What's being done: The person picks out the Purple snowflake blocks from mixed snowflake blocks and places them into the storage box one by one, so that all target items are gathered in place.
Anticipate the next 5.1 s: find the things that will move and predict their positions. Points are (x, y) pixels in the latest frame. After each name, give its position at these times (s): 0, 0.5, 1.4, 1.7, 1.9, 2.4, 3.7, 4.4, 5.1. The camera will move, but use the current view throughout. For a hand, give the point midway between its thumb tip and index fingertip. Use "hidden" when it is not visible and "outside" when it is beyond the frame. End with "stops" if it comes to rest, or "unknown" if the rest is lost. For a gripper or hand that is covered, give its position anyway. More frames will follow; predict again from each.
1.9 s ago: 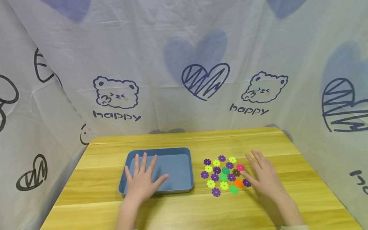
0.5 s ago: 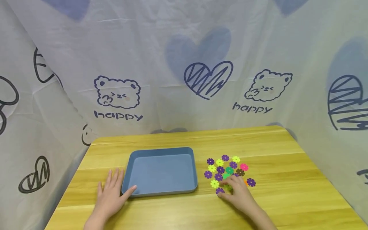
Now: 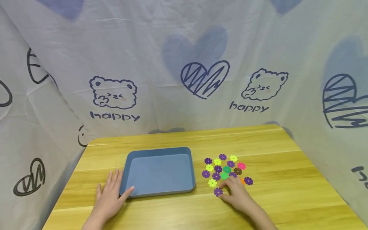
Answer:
purple snowflake block: (218, 192) (218, 192) (215, 191) (211, 184) (207, 180) (189, 171) (142, 160) (137, 163) (138, 163)
right hand: (216, 188) (216, 189) (214, 186) (211, 180) (207, 177) (190, 169) (146, 157) (143, 160) (145, 155)

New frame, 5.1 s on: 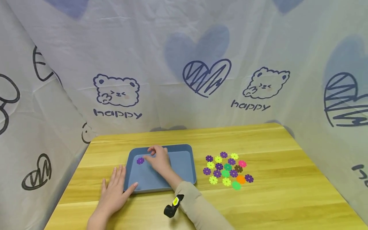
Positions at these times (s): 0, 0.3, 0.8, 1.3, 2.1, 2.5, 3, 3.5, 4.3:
purple snowflake block: (207, 171) (207, 171) (207, 171) (207, 171) (207, 171) (208, 170) (208, 168) (203, 162) (179, 153)
right hand: (147, 152) (156, 146) (187, 143) (207, 155) (205, 168) (206, 168) (207, 166) (203, 160) (181, 151)

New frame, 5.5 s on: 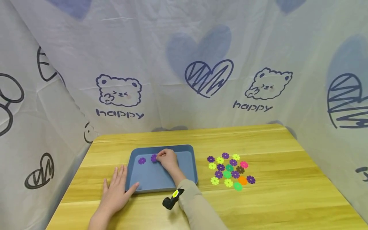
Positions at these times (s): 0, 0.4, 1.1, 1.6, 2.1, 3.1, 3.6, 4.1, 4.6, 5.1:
purple snowflake block: (219, 174) (219, 174) (219, 174) (219, 174) (219, 174) (219, 174) (219, 174) (218, 173) (212, 171) (202, 162)
right hand: (157, 155) (157, 157) (171, 151) (196, 154) (215, 164) (216, 170) (217, 170) (217, 170) (210, 167) (201, 158)

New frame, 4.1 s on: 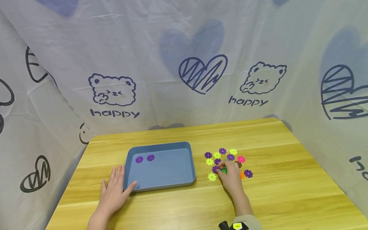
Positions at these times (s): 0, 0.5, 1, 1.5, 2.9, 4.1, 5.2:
purple snowflake block: (216, 169) (209, 168) (199, 158) (181, 153) (163, 156) stops
right hand: (214, 166) (208, 164) (198, 155) (181, 150) (166, 153) (186, 143) (205, 151)

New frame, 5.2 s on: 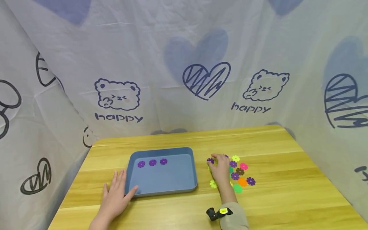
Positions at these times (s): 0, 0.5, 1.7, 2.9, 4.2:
dark purple snowflake block: (210, 160) (211, 161) (210, 158) (182, 154) (175, 160)
right hand: (207, 156) (206, 157) (207, 154) (183, 149) (176, 156)

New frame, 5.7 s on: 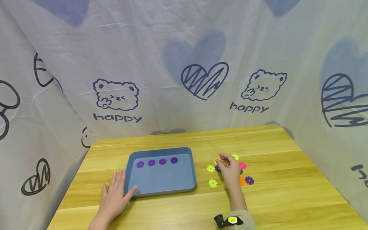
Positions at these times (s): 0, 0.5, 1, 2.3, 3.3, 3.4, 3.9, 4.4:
dark purple snowflake block: (218, 169) (218, 169) (219, 168) (214, 163) (176, 158) (171, 159) (148, 166) (140, 172)
right hand: (214, 155) (216, 161) (215, 164) (212, 159) (176, 154) (171, 155) (149, 161) (143, 167)

